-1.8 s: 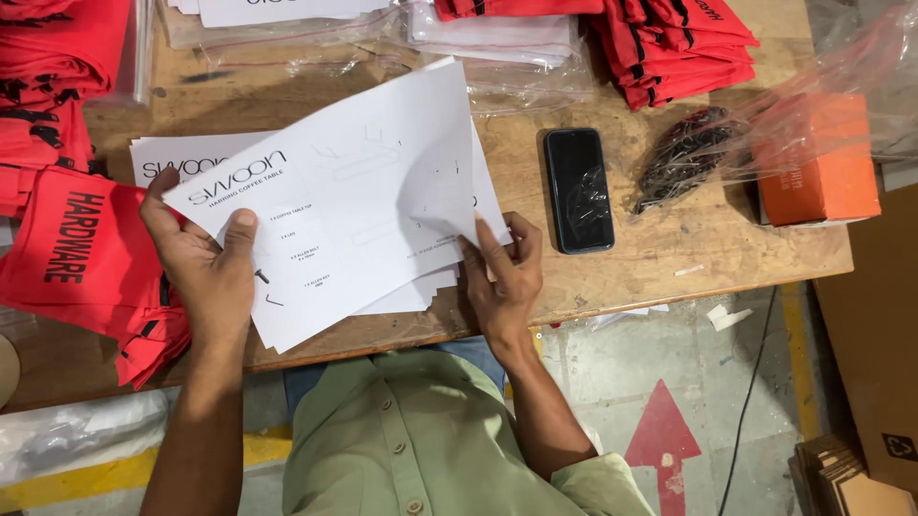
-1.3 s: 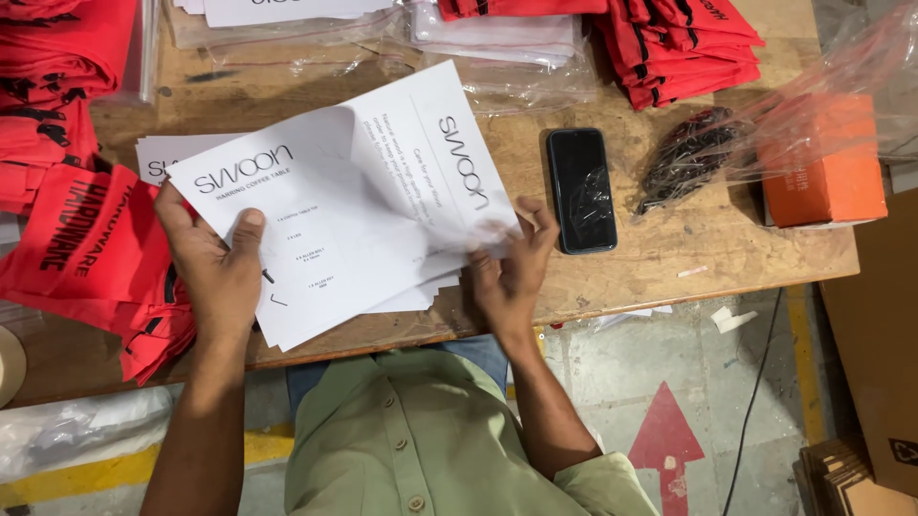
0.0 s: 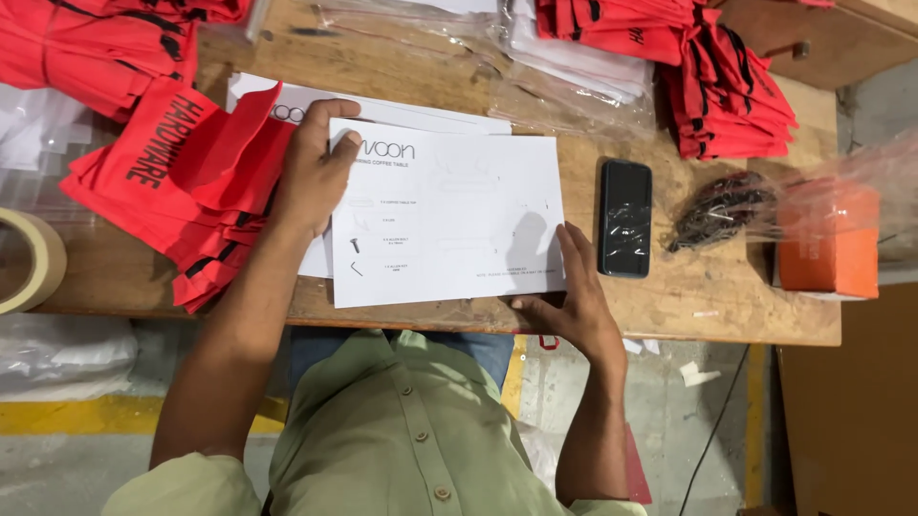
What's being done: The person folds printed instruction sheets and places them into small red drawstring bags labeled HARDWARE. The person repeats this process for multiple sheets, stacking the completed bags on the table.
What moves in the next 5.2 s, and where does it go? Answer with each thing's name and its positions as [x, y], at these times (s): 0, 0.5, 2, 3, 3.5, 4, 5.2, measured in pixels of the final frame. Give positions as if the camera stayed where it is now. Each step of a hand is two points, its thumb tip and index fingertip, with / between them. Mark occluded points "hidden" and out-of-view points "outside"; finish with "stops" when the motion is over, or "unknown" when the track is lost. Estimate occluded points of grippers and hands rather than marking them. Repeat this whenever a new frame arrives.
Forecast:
white printed instruction sheet set: [446, 216] [451, 212] [403, 212] [411, 214] [405, 206] [417, 228] [429, 176]
left hand: [359, 139]/[360, 113] [355, 132]/[355, 120] [332, 123]/[349, 110] [338, 157]/[343, 106] [338, 154]/[345, 113] [343, 145]/[370, 92] [432, 264]/[423, 237]
right hand: [513, 307]/[560, 226] [524, 286]/[578, 224] [467, 292]/[432, 257] [404, 191]/[424, 134] [434, 229]/[458, 179] [484, 249]/[511, 190] [479, 220]/[438, 178]

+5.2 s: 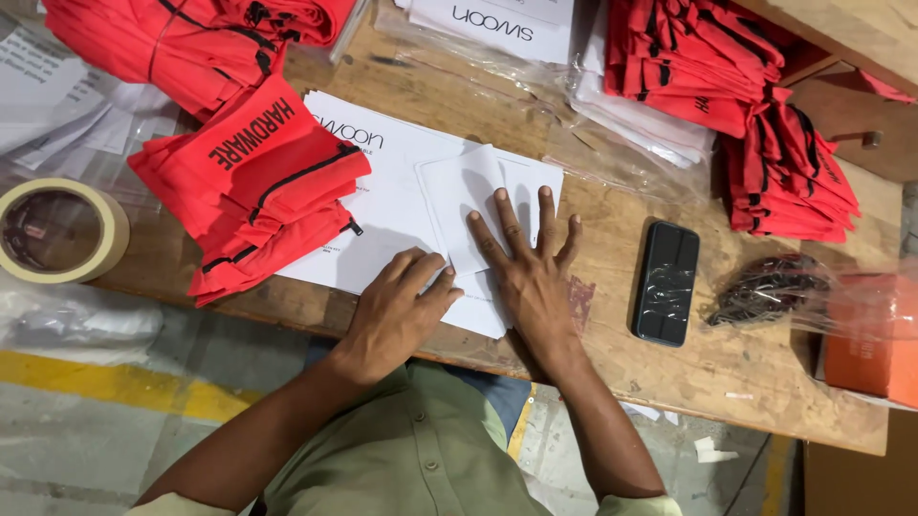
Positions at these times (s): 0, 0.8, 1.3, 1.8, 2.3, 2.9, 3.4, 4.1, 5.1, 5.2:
white printed instruction sheet set: [466, 212] [465, 202] [463, 218] [458, 225] [454, 223] [452, 213] [455, 215] [423, 329] [468, 333] [468, 333]
red HARDWARE pouch: [265, 155] [265, 155] [265, 155] [265, 155] [265, 155] [265, 155] [230, 169] [421, 216] [436, 210] [459, 213]
left hand: [455, 298]/[451, 271] [458, 294]/[464, 265] [473, 291]/[459, 281] [489, 288]/[453, 273] [478, 272]/[444, 258] [459, 257]/[443, 244] [270, 143]/[251, 92] [376, 155]/[385, 117] [450, 266]/[446, 249] [431, 272]/[428, 257]
right hand: [508, 261]/[474, 215] [500, 260]/[464, 213] [521, 278]/[584, 208] [511, 312]/[504, 269] [507, 282]/[501, 233] [450, 188]/[459, 118] [473, 173]/[473, 146] [488, 237]/[450, 207] [482, 234]/[459, 240] [500, 223]/[484, 238]

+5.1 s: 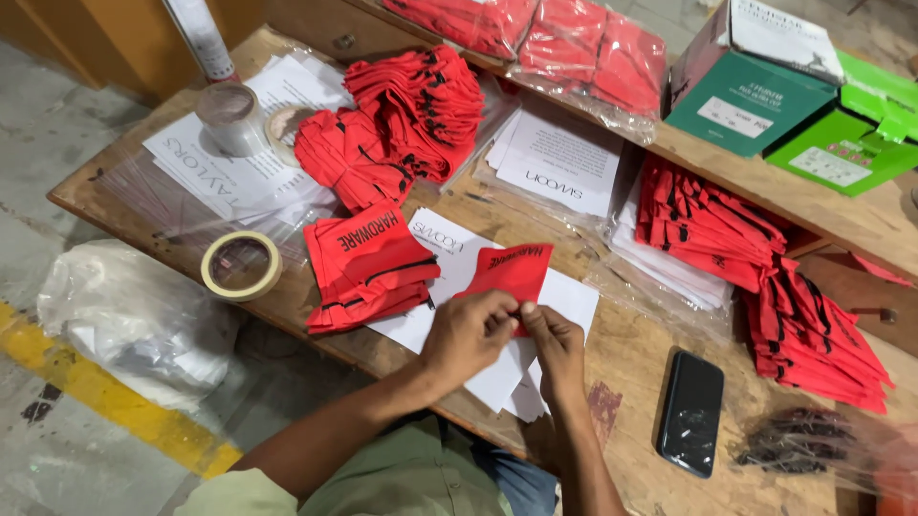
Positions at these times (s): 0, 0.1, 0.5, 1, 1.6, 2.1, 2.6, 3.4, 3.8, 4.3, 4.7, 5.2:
white printed instruction sheet set: [505, 373] [505, 373] [505, 373] [580, 365] [560, 365] [558, 352] [606, 346] [549, 349] [525, 349] [535, 357] [541, 348] [541, 345]
red HARDWARE pouch: [505, 280] [520, 290] [500, 303] [494, 295] [486, 290] [474, 285] [479, 292] [488, 277] [500, 272] [502, 276] [503, 279] [519, 276]
left hand: [508, 318]/[509, 303] [492, 322]/[492, 310] [501, 343]/[505, 320] [510, 339]/[500, 332] [498, 336]/[510, 321] [498, 327]/[505, 318] [500, 320]/[501, 308] [516, 317]/[512, 312] [524, 304]/[521, 299] [522, 319]/[527, 310] [502, 325]/[508, 308] [492, 325]/[483, 307]
right hand: [535, 305]/[516, 310] [550, 305]/[535, 318] [542, 321]/[538, 333] [608, 387]/[630, 376] [575, 388]/[584, 375] [572, 380]/[580, 365] [585, 383]/[593, 367] [523, 386]/[547, 364] [505, 395]/[516, 364] [507, 389]/[520, 354] [520, 373]/[543, 352] [523, 371]/[555, 355]

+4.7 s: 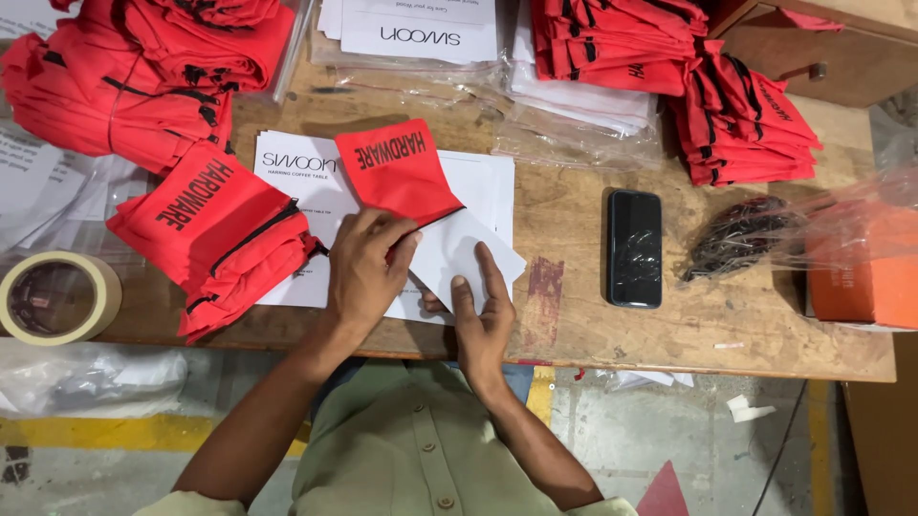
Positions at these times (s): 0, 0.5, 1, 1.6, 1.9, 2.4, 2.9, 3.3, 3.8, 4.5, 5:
white printed instruction sheet set: [462, 258] [462, 256] [466, 250] [480, 258] [471, 252] [446, 280] [456, 260] [450, 257] [470, 260] [466, 236] [456, 231]
red HARDWARE pouch: [399, 179] [415, 168] [393, 190] [428, 177] [395, 188] [395, 194] [402, 187] [385, 170] [390, 177] [412, 173] [398, 179]
left hand: [416, 237]/[414, 217] [406, 242]/[388, 224] [419, 255]/[377, 214] [437, 245]/[441, 224] [442, 243]/[439, 217] [444, 234]/[441, 221] [429, 257]/[427, 236] [421, 236]/[424, 216] [442, 246]/[454, 226] [429, 245]/[439, 223] [424, 245]/[432, 221]
right hand: [456, 280]/[474, 244] [458, 278]/[487, 244] [469, 267]/[496, 237] [477, 277]/[487, 251] [467, 273]/[476, 245] [456, 286]/[451, 249] [467, 264]/[469, 227] [446, 296]/[444, 263] [463, 299]/[446, 275] [465, 253]/[525, 211] [444, 250]/[458, 254]

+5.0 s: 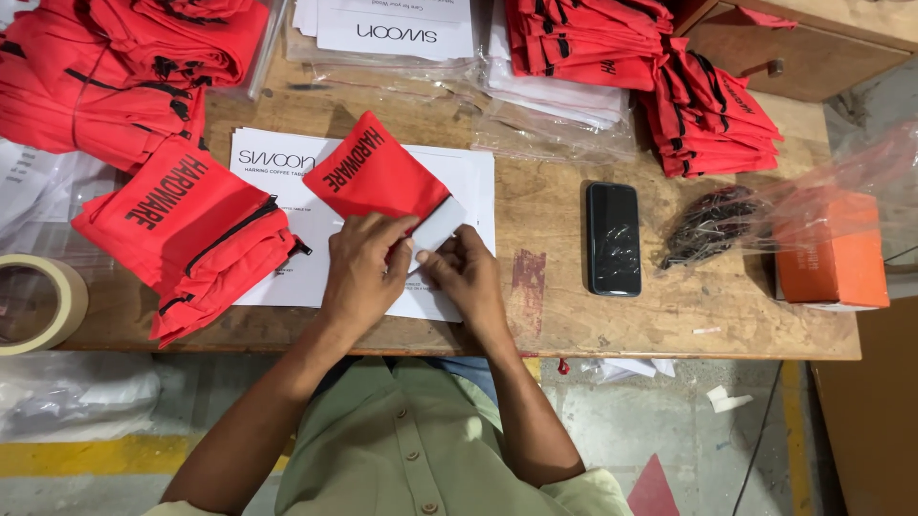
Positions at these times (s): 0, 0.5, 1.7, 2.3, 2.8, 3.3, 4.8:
red HARDWARE pouch: [377, 179] [365, 179] [349, 193] [392, 184] [557, 132] [710, 155] [713, 109]
white printed instruction sheet set: [323, 229] [323, 229] [323, 229] [323, 229] [323, 229] [323, 229] [283, 197]
left hand: [406, 243]/[413, 219] [409, 264]/[389, 210] [413, 278]/[382, 184] [419, 227]/[411, 203] [431, 258]/[421, 229] [434, 256]/[418, 207] [433, 253]/[414, 207]
right hand: [426, 249]/[439, 253] [417, 253]/[427, 218] [411, 222]/[448, 167] [437, 216]/[422, 222] [539, 174]/[562, 133] [702, 125]/[749, 144] [447, 200]/[453, 172]

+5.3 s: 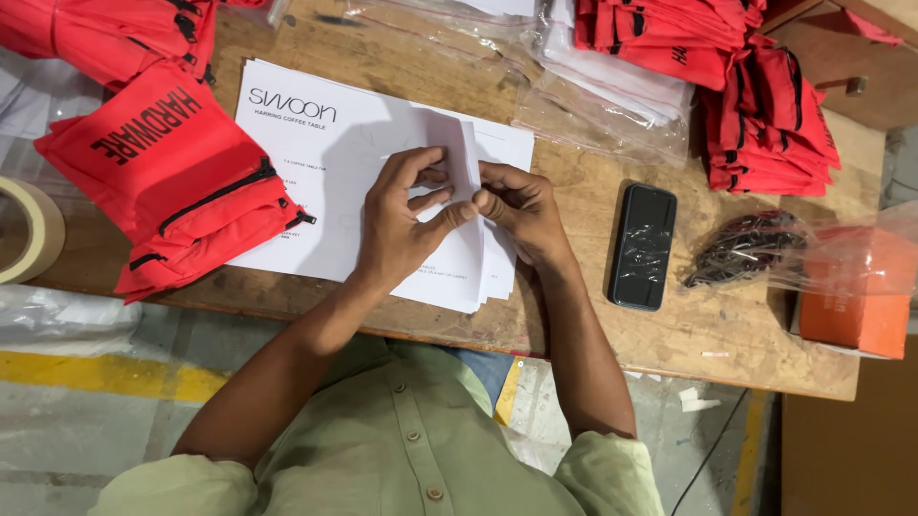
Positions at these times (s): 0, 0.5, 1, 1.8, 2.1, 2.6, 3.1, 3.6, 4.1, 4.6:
white printed instruction sheet set: [366, 193] [361, 191] [356, 190] [338, 203] [329, 205] [332, 208] [388, 219] [450, 232] [534, 239] [493, 226]
white Swoon care leaflet: outside outside outside outside outside [505, 37] [543, 273] [560, 337] hidden hidden
left hand: [476, 208]/[448, 153] [458, 190]/[433, 155] [395, 172]/[385, 160] [423, 190]/[424, 174] [426, 192]/[429, 178] [413, 188]/[418, 172] [482, 207]/[505, 183] [529, 265]/[547, 234] [451, 189]/[372, 81] [405, 175]/[366, 95]
right hand: [478, 198]/[466, 167] [470, 193]/[470, 155] [525, 182]/[536, 148] [529, 20]/outside [531, 9]/outside [595, 91]/[588, 80] [599, 204]/[600, 194] [582, 229]/[595, 200] [618, 249]/[630, 240] [577, 220]/[609, 198]

